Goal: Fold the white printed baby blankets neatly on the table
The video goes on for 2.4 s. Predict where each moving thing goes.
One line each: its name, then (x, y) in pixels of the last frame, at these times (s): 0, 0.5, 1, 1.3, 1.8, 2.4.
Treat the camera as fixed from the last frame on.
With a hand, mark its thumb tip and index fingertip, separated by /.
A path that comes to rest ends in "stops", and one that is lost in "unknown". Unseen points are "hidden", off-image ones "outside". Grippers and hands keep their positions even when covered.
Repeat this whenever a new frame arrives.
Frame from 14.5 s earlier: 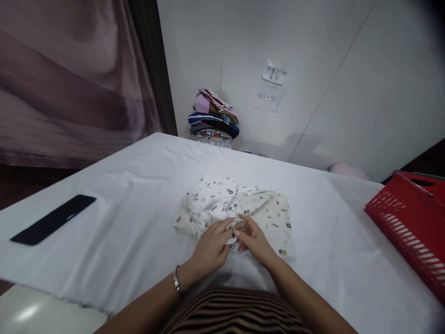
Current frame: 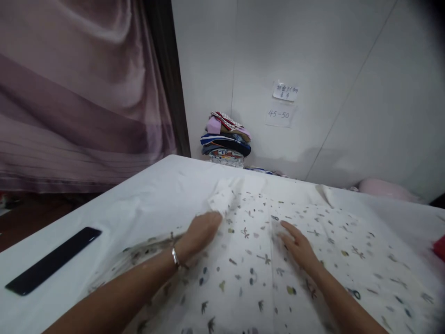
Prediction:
white printed baby blanket: (271, 255) (285, 268) stops
left hand: (214, 224)/(217, 225) (239, 237)/(238, 233) (247, 210)/(242, 203) (236, 199)/(233, 182) (253, 253)/(255, 257) (255, 261)/(260, 255)
right hand: (281, 233)/(278, 224) (257, 254)/(260, 234) (254, 264)/(243, 247) (258, 259)/(251, 259) (264, 265)/(258, 262) (268, 265)/(258, 262)

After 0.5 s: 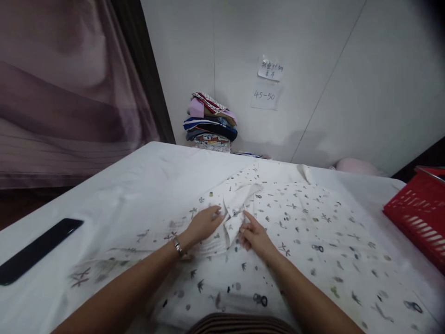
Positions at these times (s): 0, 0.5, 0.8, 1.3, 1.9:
left hand: (224, 216)/(223, 213) (231, 192)/(227, 186) (216, 180)/(213, 165) (235, 227)/(237, 230) (236, 233)/(242, 229)
right hand: (240, 228)/(244, 212) (237, 237)/(228, 224) (241, 233)/(235, 233) (244, 236)/(239, 234) (247, 235)/(239, 234)

